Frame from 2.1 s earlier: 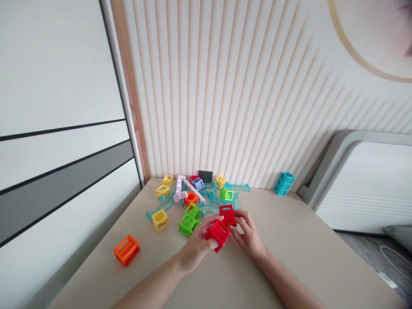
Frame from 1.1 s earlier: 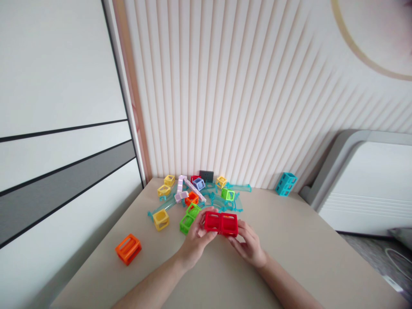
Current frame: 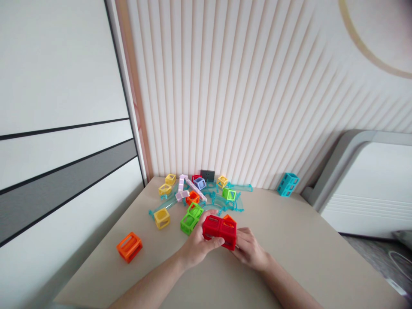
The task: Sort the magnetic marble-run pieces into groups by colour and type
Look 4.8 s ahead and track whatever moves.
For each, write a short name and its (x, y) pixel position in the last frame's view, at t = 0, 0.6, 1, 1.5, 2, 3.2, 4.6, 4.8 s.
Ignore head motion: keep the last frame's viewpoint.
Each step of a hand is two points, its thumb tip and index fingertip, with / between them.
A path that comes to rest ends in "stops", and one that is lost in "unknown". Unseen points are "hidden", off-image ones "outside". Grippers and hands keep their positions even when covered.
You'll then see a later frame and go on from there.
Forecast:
red magnetic cube: (212, 227) (225, 207) (229, 200) (222, 206) (222, 207) (222, 207) (223, 205) (225, 204)
red magnetic cube: (228, 234) (237, 217) (242, 210) (236, 215) (236, 215) (236, 215) (237, 214) (238, 212)
red magnetic cube: (196, 179) (196, 179) (196, 179) (200, 176) (200, 174) (201, 174) (204, 179) (201, 189)
left hand: (223, 240)/(217, 213) (218, 200)/(216, 181) (203, 175)/(200, 177) (206, 179)/(201, 178) (205, 182)/(200, 174) (198, 174)/(203, 170) (203, 181)/(206, 168) (200, 194)/(205, 179)
right hand: (231, 245)/(227, 249) (229, 236)/(227, 225) (234, 223)/(233, 209) (231, 231)/(227, 217) (232, 230)/(227, 217) (233, 229)/(227, 215) (232, 228)/(228, 214) (233, 226)/(229, 212)

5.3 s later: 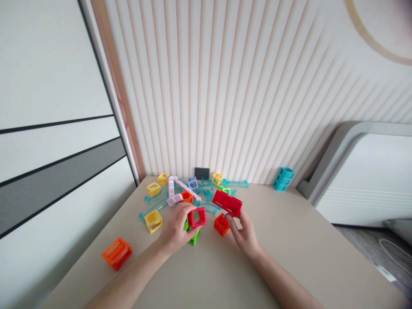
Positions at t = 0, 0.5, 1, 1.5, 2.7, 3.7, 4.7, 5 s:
red magnetic cube: (221, 200) (222, 207) (217, 214) (213, 218) (212, 222) (212, 222) (211, 222) (213, 226)
red magnetic cube: (234, 207) (238, 211) (233, 214) (229, 217) (228, 219) (228, 221) (227, 220) (229, 227)
red magnetic cube: (197, 217) (195, 211) (196, 216) (198, 220) (196, 225) (195, 224) (194, 225) (196, 228)
left hand: (197, 219)/(197, 207) (195, 215)/(196, 199) (198, 221)/(201, 204) (198, 221)/(202, 204) (206, 230)/(201, 218) (205, 231)/(200, 216) (205, 232)/(202, 220) (209, 238)/(205, 221)
right hand: (228, 215)/(225, 205) (231, 220)/(228, 210) (229, 222)/(224, 216) (225, 225)/(220, 221) (225, 229)/(219, 226) (227, 230)/(221, 234) (224, 231)/(228, 207) (221, 236)/(223, 216)

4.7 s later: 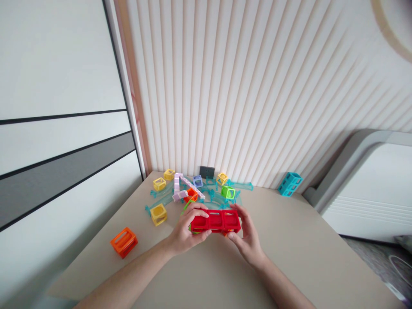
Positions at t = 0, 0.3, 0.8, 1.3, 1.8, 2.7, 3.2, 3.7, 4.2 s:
red magnetic cube: (216, 221) (218, 225) (219, 225) (223, 220) (226, 221) (280, 188) (305, 200) stops
red magnetic cube: (232, 221) (235, 227) (236, 228) (240, 217) (241, 213) (290, 183) (311, 195) stops
red magnetic cube: (200, 222) (202, 225) (201, 225) (207, 223) (213, 230) (269, 193) (297, 205) stops
left hand: (210, 230)/(208, 218) (214, 236)/(211, 219) (211, 232)/(208, 217) (208, 225)/(212, 208) (216, 243)/(215, 212) (213, 246)/(222, 243) (214, 248)/(220, 250) stops
right hand: (229, 232)/(234, 208) (226, 236)/(228, 216) (227, 240)/(231, 216) (235, 229)/(236, 208) (234, 227)/(229, 217) (276, 193)/(286, 188) (298, 200)/(311, 201) (293, 204)/(301, 204) (293, 206)/(301, 206)

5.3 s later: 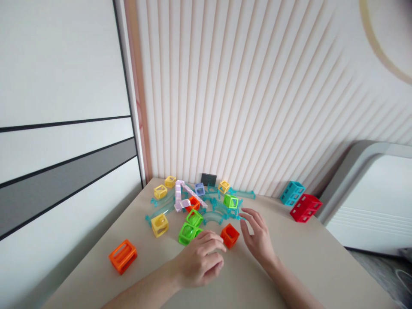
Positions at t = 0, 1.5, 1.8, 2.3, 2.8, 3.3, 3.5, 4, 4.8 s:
orange magnetic cube: (230, 235) (232, 230) (230, 228) (231, 227) (231, 225) (231, 229) stops
orange magnetic cube: (123, 256) (123, 256) (123, 256) (123, 256) (123, 256) (123, 256) (123, 256) (131, 253) (145, 248)
left hand: (221, 261)/(223, 264) (221, 262)/(225, 265) (221, 261)/(226, 260) (218, 256)/(226, 253) (218, 255)/(225, 254) (220, 261)/(224, 259) (219, 257)/(225, 257) (157, 241)/(162, 223) (149, 248)/(151, 226)
right hand: (243, 220)/(238, 215) (237, 228)/(232, 233) (236, 232)/(230, 231) (230, 239)/(225, 226) (234, 235)/(225, 225) (237, 234)/(231, 232) (240, 233)/(234, 233) (242, 230)/(237, 231) (239, 232)/(234, 229)

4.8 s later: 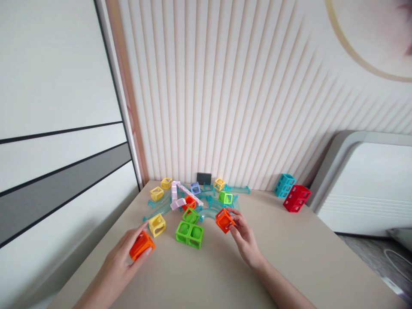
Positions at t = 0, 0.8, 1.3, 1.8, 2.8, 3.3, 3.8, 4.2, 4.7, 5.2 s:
orange magnetic cube: (225, 221) (224, 223) (221, 226) (222, 227) (217, 231) (211, 222) (212, 229) (214, 234) (216, 234) (215, 230)
orange magnetic cube: (142, 246) (203, 231) (204, 235) (206, 234) (200, 233) (194, 226) (196, 230) (198, 233) (199, 233) (199, 230)
left hand: (147, 246)/(147, 226) (202, 235)/(208, 216) (206, 237)/(208, 217) (210, 242)/(207, 216) (211, 242)/(209, 220) (201, 233)/(200, 214) (201, 239)/(200, 219) (203, 242)/(203, 221) (205, 242)/(206, 221) (205, 239)/(205, 219)
right hand: (231, 225)/(227, 223) (227, 230)/(228, 230) (226, 234)/(226, 235) (228, 235)/(226, 234) (221, 241)/(225, 241) (226, 215)/(221, 214) (195, 203)/(189, 198) (193, 206)/(186, 202) (192, 209)/(191, 206) (197, 207)/(195, 204)

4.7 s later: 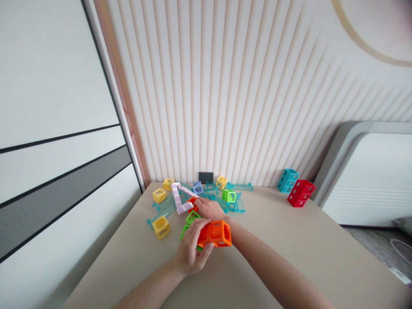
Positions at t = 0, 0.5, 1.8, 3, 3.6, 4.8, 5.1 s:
orange magnetic cube: (221, 233) (220, 230) (213, 216) (216, 220) (214, 217) (211, 214) (205, 209)
orange magnetic cube: (204, 234) (204, 231) (200, 222) (202, 224) (202, 223) (199, 222) (192, 218)
orange magnetic cube: (193, 204) (196, 202) (202, 196) (206, 193) (208, 194) (213, 190) (222, 199)
left hand: (211, 242)/(210, 222) (210, 239)/(210, 220) (204, 224)/(203, 211) (207, 228)/(206, 211) (206, 226)/(204, 211) (202, 221)/(202, 208) (198, 216)/(196, 204)
right hand: (195, 209)/(195, 206) (200, 207)/(199, 204) (202, 197)/(203, 201) (209, 188)/(207, 198) (212, 183)/(211, 196) (220, 183)/(212, 191) (226, 197)/(222, 201)

